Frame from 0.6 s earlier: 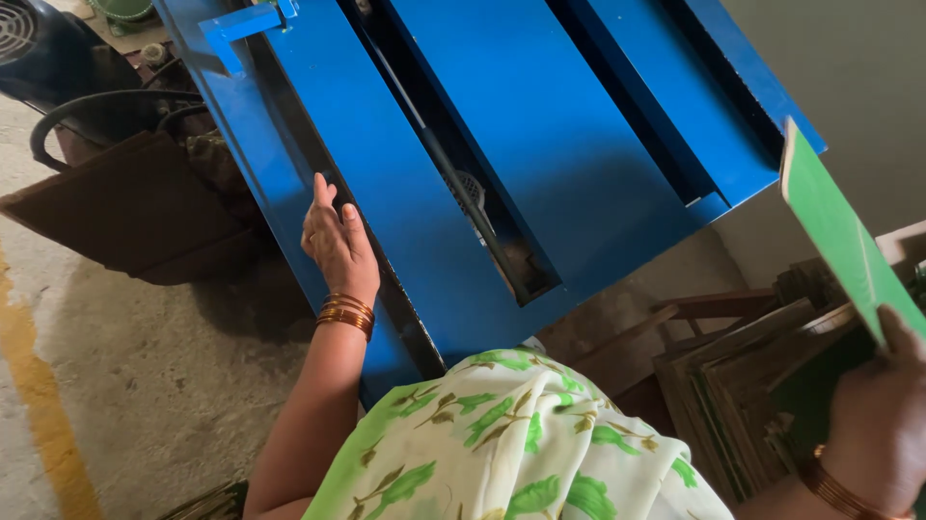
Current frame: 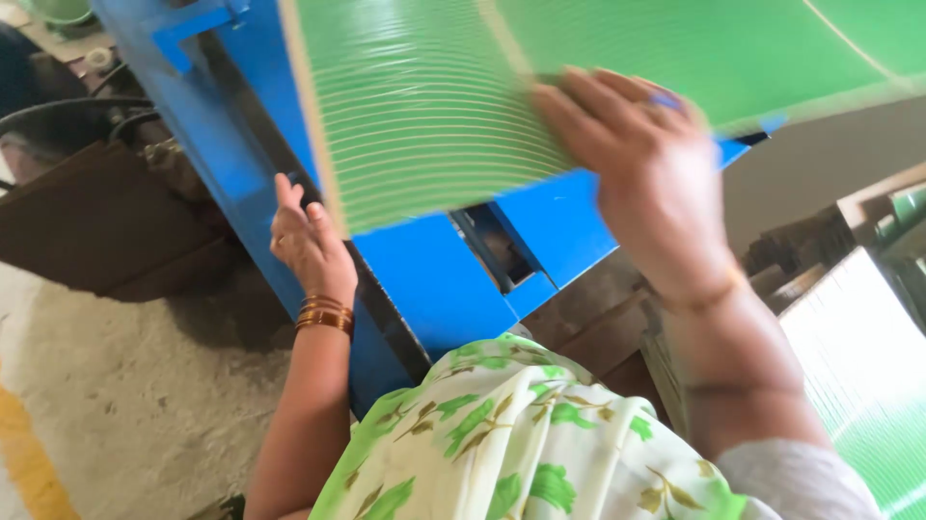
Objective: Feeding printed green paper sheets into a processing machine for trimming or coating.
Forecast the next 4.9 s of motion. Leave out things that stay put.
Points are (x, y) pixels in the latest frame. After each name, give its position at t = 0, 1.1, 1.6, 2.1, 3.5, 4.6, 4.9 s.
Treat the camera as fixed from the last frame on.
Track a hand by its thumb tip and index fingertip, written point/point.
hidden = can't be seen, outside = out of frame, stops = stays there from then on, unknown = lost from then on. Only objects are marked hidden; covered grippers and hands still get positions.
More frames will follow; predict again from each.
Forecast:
green leaf-print paper sheet: (622, 65) (480, 68) (523, 110) stops
green leaf-print paper sheet with torn corner: (868, 383) (868, 383) (868, 383) (921, 351) (544, 253) (581, 218) (605, 210)
left hand: (316, 205)/(279, 178) (316, 192)/(295, 161) (306, 202)/(312, 187) (321, 262)/(310, 233) (338, 406)/(342, 375) (306, 374)/(315, 359) (329, 347)/(345, 323)
right hand: (597, 137)/(548, 87) (471, 154)/(443, 130) (804, 242)/(868, 213) (779, 276)/(844, 258) (611, 358)/(572, 330) (684, 271)/(655, 234) (691, 266)/(660, 230)

